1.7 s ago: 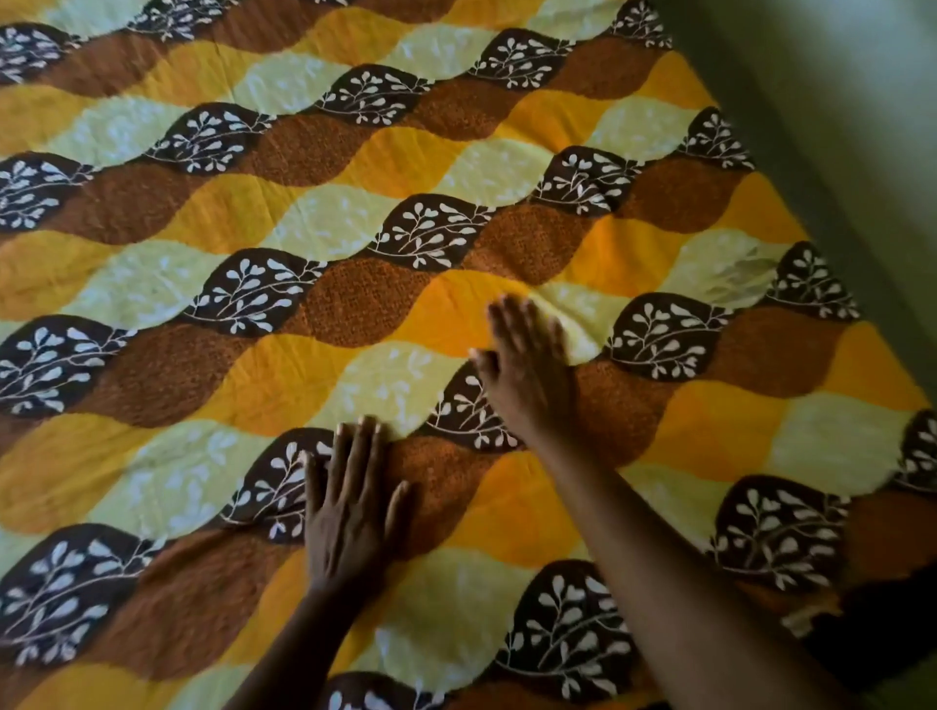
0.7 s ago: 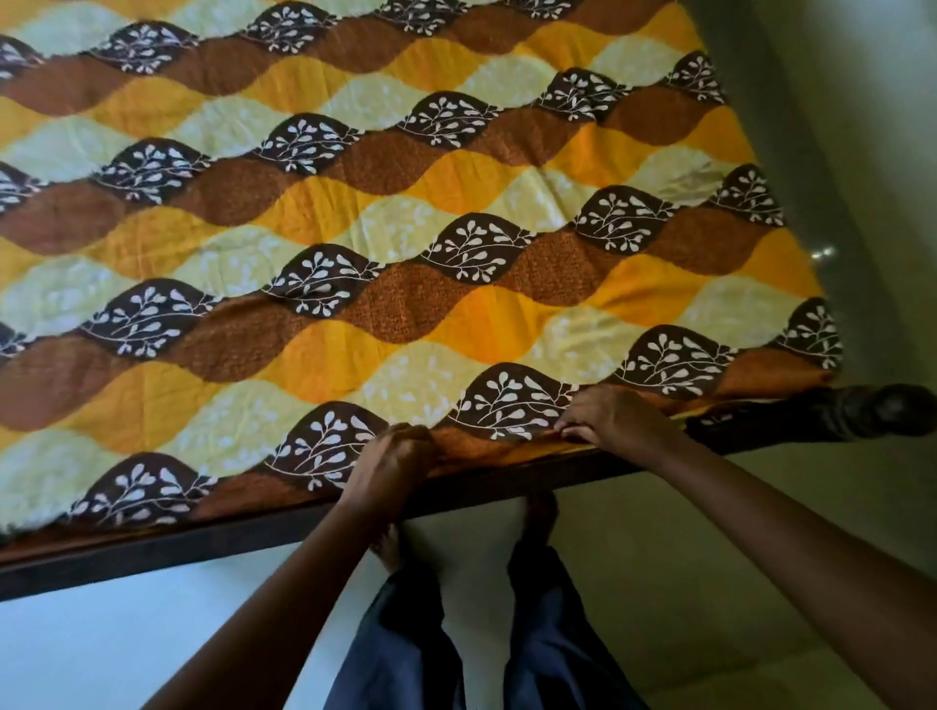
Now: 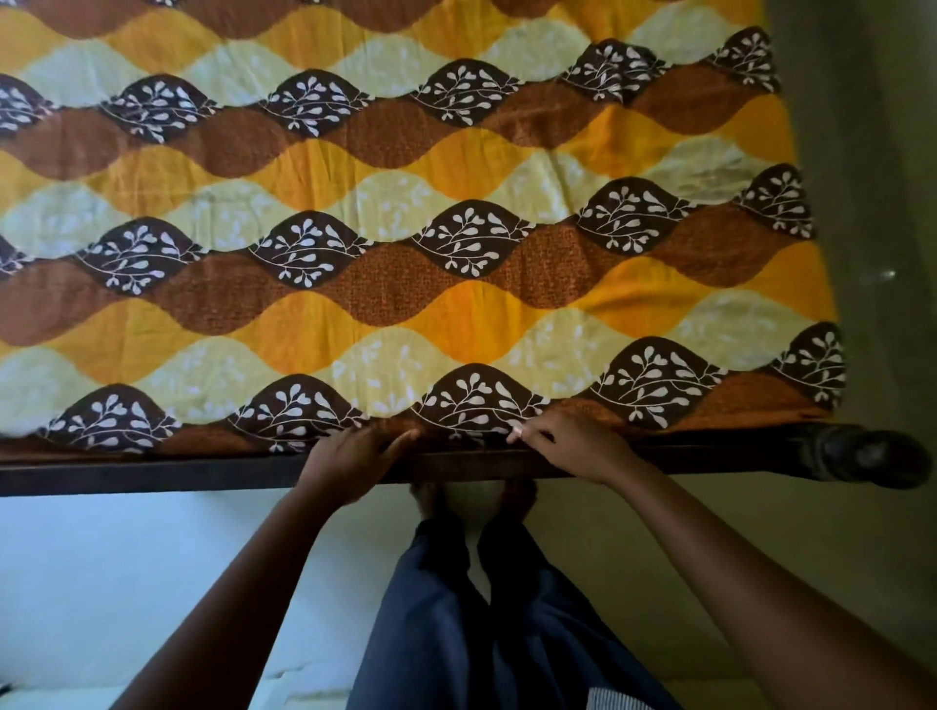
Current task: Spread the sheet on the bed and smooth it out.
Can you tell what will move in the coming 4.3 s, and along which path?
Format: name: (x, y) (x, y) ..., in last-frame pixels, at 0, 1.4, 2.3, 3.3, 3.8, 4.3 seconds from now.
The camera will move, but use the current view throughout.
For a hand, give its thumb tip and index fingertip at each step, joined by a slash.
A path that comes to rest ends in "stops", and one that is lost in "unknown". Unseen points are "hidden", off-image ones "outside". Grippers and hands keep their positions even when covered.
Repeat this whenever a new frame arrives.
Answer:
orange and brown patterned bed sheet: (410, 220) (540, 109) (587, 25) (627, 103) (593, 147) (596, 22)
left hand: (413, 425)/(413, 422) (630, 199)/(589, 170) (710, 109)/(680, 78) (736, 245)/(698, 215) (745, 297)/(707, 259) (753, 409)/(742, 391)
right hand: (519, 424)/(508, 431) (644, 95)/(648, 65) (649, 14)/outside (747, 181)/(756, 148) (801, 278)/(800, 281) (925, 393)/(897, 379)

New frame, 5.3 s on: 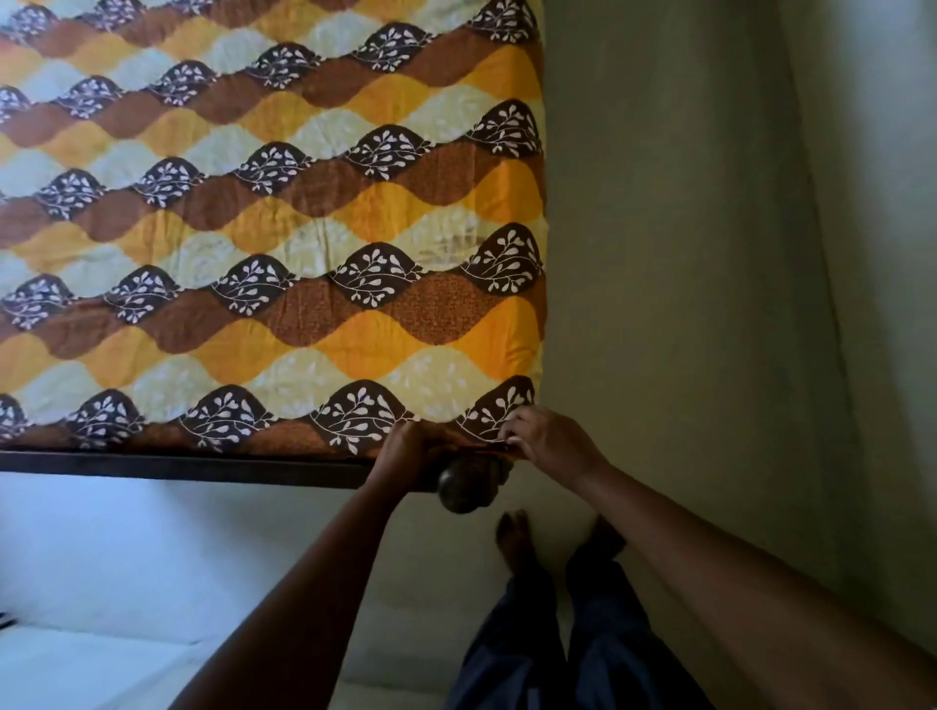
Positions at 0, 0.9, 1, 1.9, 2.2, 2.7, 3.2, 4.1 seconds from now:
orange and brown patterned bed sheet: (278, 220) (229, 261) (220, 264) (257, 72) (257, 72) (257, 72) (257, 72) (363, 130)
left hand: (453, 448)/(459, 438) (353, 439)/(354, 452) (358, 439)/(360, 447) (524, 254)/(541, 258) (667, 102)/(665, 108) outside outside outside
right hand: (512, 448)/(506, 440) (404, 447)/(397, 444) (400, 455)/(396, 448) (700, 216)/(690, 222) (852, 80)/(829, 101) outside outside outside

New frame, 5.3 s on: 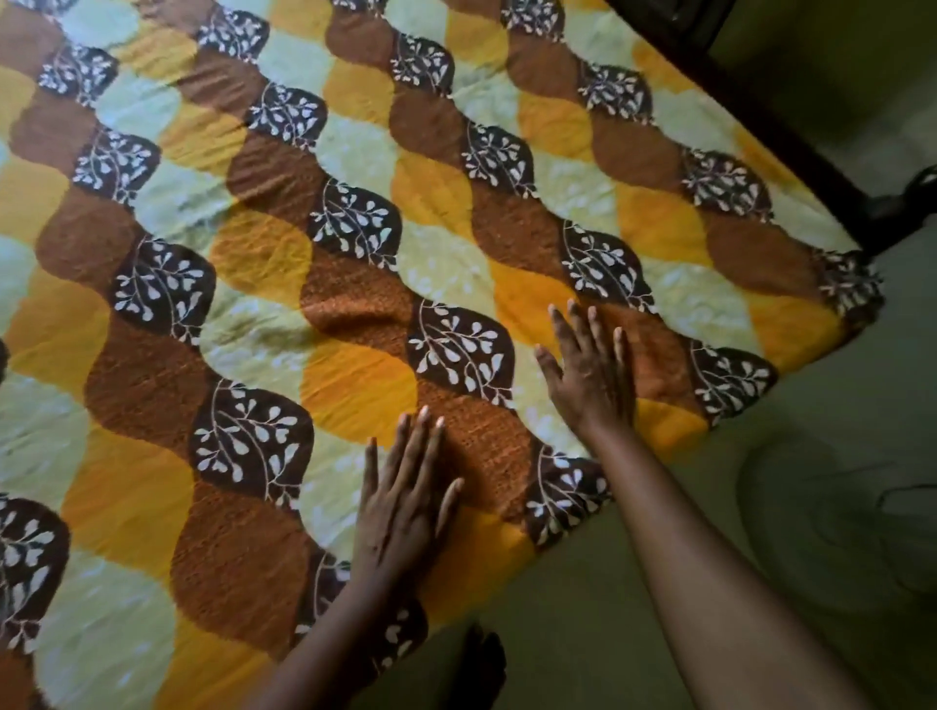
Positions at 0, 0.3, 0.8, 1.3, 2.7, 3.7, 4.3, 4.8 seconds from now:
orange and brown patterned bed sheet: (337, 293) (383, 259) (398, 283) (410, 274) (430, 267) (262, 259) stops
left hand: (465, 462)/(441, 413) (543, 410)/(513, 361) (540, 411)/(515, 365) (579, 311)/(560, 274) (680, 262)/(632, 238) (634, 419)/(613, 406) outside unknown
right hand: (547, 347)/(564, 303) (646, 325)/(654, 292) (545, 269)/(546, 233) (683, 209)/(690, 209) (785, 224)/(801, 199) (807, 384)/(782, 359) outside outside

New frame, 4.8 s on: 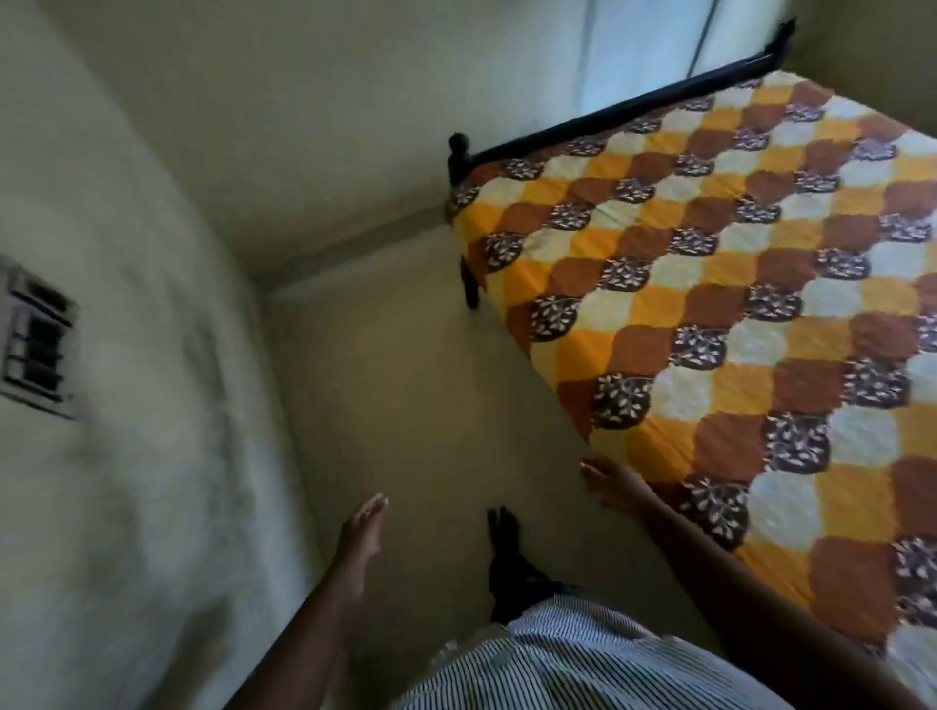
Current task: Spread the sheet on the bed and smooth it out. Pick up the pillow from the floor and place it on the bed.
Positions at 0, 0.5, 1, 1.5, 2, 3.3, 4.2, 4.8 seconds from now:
left hand: (379, 499)/(378, 493) (284, 390)/(284, 393) (260, 234)/(263, 243) (356, 109)/(362, 119) (466, 58)/(469, 68) outside outside outside
right hand: (577, 459)/(571, 464) (413, 282)/(413, 294) (376, 166)/(373, 176) (449, 94)/(443, 102) (516, 96)/(517, 105) outside outside outside

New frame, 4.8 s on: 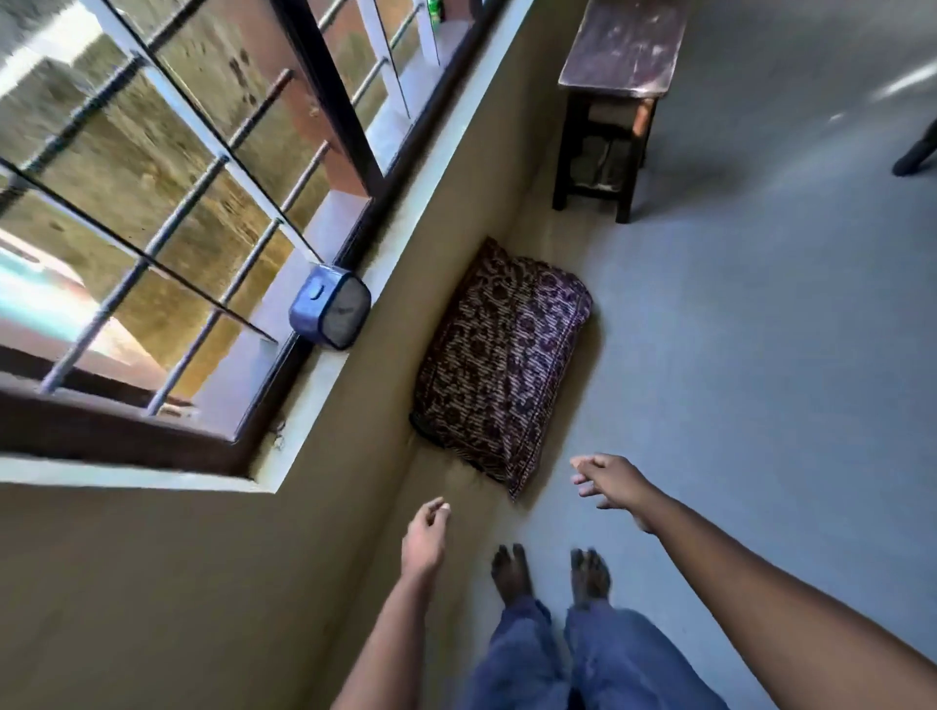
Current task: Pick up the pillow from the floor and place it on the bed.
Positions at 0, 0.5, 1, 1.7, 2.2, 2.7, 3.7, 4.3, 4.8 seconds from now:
maroon and white floral pillow: (501, 366) (501, 366) (503, 351) (686, 490) (719, 616) (588, 685) outside hidden hidden
left hand: (445, 503)/(447, 498) (464, 452)/(464, 452) (468, 442)/(475, 438) (556, 423)/(545, 375) (697, 586)/(665, 551) (647, 622)/(603, 587) outside unknown
right hand: (576, 457)/(569, 461) (535, 408)/(545, 418) (534, 396)/(545, 411) (652, 438)/(663, 424) (918, 642)/(838, 575) outside outside unknown

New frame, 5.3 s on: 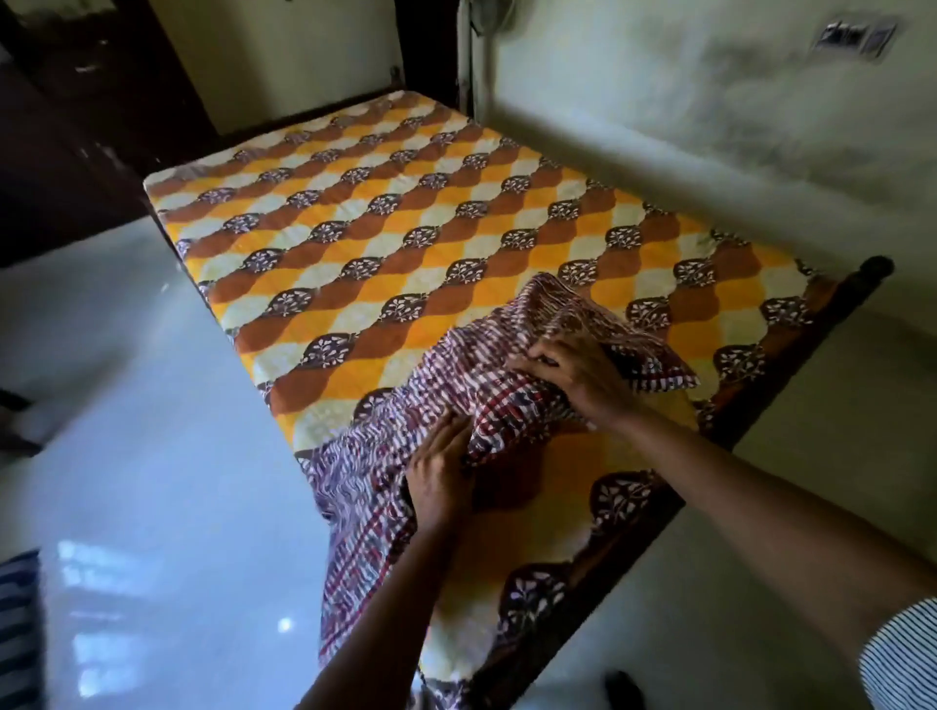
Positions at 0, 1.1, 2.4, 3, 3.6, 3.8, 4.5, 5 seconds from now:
maroon and white floral pillow: (461, 410) (576, 508) (620, 505) (610, 500) (568, 490) (577, 501) stops
left hand: (474, 458)/(473, 425) (652, 581)/(613, 540) (754, 461)/(745, 471) (709, 515)/(725, 517) (571, 576)/(570, 579) (625, 613)/(608, 601) (627, 681)/(631, 679) outside
right hand: (556, 366)/(511, 352) (702, 526)/(672, 488) (759, 493)/(733, 497) (806, 528)/(804, 569) (682, 427)/(674, 451) (683, 429)/(677, 445) (699, 614)/(685, 612) outside

